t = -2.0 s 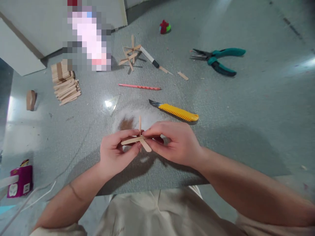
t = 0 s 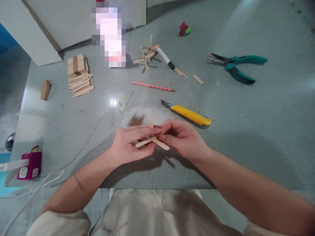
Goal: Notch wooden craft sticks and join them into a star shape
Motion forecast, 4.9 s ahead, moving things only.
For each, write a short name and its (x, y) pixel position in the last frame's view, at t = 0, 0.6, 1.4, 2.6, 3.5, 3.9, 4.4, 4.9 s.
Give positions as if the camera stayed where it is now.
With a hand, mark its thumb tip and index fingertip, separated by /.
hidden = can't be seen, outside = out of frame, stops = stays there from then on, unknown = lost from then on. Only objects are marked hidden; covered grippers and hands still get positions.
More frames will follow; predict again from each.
yellow utility knife: (188, 114) (188, 114) (188, 114) (188, 114) (188, 114) (185, 113) (205, 117) (209, 129)
notched wooden craft stick: (159, 143) (160, 130) (161, 132) (155, 120) (159, 123) (161, 126) (163, 122) (160, 119)
cross of joined craft sticks: (150, 136) (152, 135) (152, 131) (128, 110) (132, 112) stops
left hand: (152, 143)/(162, 132) (162, 144)/(157, 128) (149, 133)/(150, 131) (123, 111)/(126, 112) (157, 139)/(160, 125) (160, 151)/(161, 128) (162, 148)/(163, 123) (156, 136)/(162, 121)
right hand: (158, 137)/(161, 138) (159, 130)/(159, 131) (155, 133)/(158, 137) (162, 123)/(163, 131) (162, 125)/(165, 129) (180, 114)/(185, 108) (197, 99)/(188, 101) (182, 127)/(176, 115)

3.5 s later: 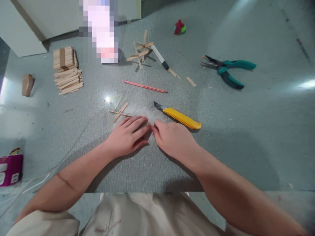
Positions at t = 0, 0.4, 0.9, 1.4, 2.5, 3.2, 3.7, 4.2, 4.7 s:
yellow utility knife: (178, 117) (176, 116) (193, 121) (193, 132) (182, 132) (178, 132) (176, 133) (178, 136) (184, 133)
left hand: (147, 143)/(151, 127) (150, 155)/(152, 131) (152, 151)/(154, 126) (147, 139)/(153, 124) (148, 137)/(149, 124) (147, 135)/(146, 128) (150, 133)/(146, 129) (148, 128)/(147, 126) (148, 130)/(148, 126)
right hand: (153, 128)/(156, 132) (170, 118)/(176, 112) (188, 104)/(179, 105) (172, 131)/(167, 119) (164, 126)/(155, 122) (162, 126)/(153, 122) (160, 126)/(152, 125) (161, 127)/(157, 127) (166, 129)/(157, 123)

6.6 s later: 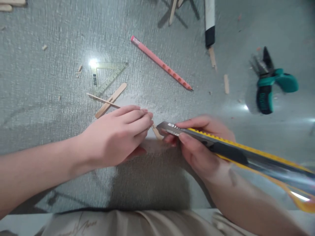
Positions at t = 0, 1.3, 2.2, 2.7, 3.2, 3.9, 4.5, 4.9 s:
yellow utility knife: hidden (210, 195) (198, 181) (192, 182) (188, 186) (191, 196) (199, 162) (178, 139)
notched wooden craft stick: (154, 128) (154, 124) (153, 122) (153, 122) (152, 122) (161, 103) (179, 119) (194, 147)
left hand: (148, 144)/(149, 129) (140, 129)/(139, 131) (142, 128)/(135, 127) (141, 129)/(138, 125) (131, 129)/(134, 128) (134, 120)/(140, 121) (158, 128)/(161, 127) (184, 154)/(167, 153)

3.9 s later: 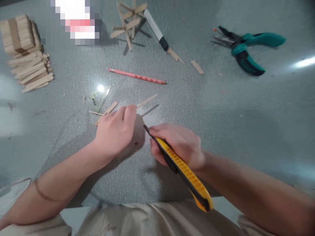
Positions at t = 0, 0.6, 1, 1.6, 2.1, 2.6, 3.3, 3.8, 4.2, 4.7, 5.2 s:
yellow utility knife: (178, 165) (186, 140) (171, 128) (233, 155) (262, 161) (247, 129) (233, 148) (218, 182) (214, 195) (211, 200) (209, 195)
notched wooden craft stick: (141, 104) (152, 111) (163, 127) (155, 137) (168, 150) (164, 141) (163, 142) (166, 147) (165, 153) (162, 156) (166, 154)
left hand: (126, 121)/(132, 121) (139, 121)/(144, 121) (153, 132)/(150, 136) (160, 143)/(151, 147) (169, 154)/(158, 160) (160, 147)/(162, 145) (154, 143)/(159, 144) (153, 149)/(155, 147) (151, 155)/(154, 155) (150, 153)/(154, 156) (153, 156)/(156, 156)
right hand: (154, 138)/(149, 136) (165, 118)/(161, 116) (173, 113)/(163, 104) (184, 132)/(186, 130) (184, 159)/(177, 150) (181, 137)/(181, 142) (177, 145)/(176, 148) (176, 153)/(178, 154) (182, 163)/(176, 160) (190, 165)/(176, 162) (187, 157)/(181, 163)

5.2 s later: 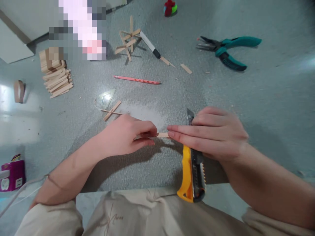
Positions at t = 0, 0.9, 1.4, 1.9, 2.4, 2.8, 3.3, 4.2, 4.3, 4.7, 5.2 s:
yellow utility knife: (192, 161) (208, 155) (206, 148) (215, 152) (206, 133) (204, 125) (196, 120) (194, 126) stops
notched wooden craft stick: (160, 135) (164, 130) (155, 130) (149, 121) (147, 117) (151, 114) stops
left hand: (151, 139)/(153, 139) (159, 140)/(155, 135) (157, 135)/(156, 132) (145, 125)/(148, 128) (147, 127)/(146, 126) (150, 124)/(150, 125) stops
right hand: (176, 135)/(171, 140) (180, 128)/(174, 131) (172, 128)/(168, 123) (175, 131)/(173, 133) (170, 125)/(175, 126) (173, 124)/(174, 116) (169, 121)/(165, 115) (167, 124)/(163, 119) stops

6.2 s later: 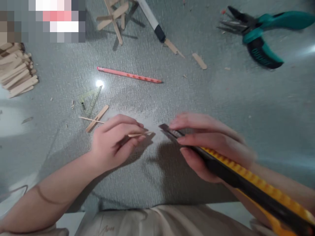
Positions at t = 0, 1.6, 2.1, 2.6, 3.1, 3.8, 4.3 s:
yellow utility knife: (231, 176) (282, 185) (272, 193) (255, 190) (245, 185) (241, 183) (251, 188)
notched wooden craft stick: (139, 134) (148, 156) (152, 163) (153, 171) (153, 170) (153, 172) (156, 175)
left hand: (143, 137)/(144, 135) (149, 159)/(143, 158) (152, 163)/(141, 160) (152, 167)/(146, 165) (152, 168)/(144, 161) (152, 168)/(152, 165) (157, 188)/(161, 171)
right hand: (180, 147)/(177, 149) (228, 185)/(212, 158) (184, 178)/(195, 181) (186, 186)/(198, 186) (185, 184)/(202, 182) (184, 184)/(198, 186) (198, 189)/(216, 189)

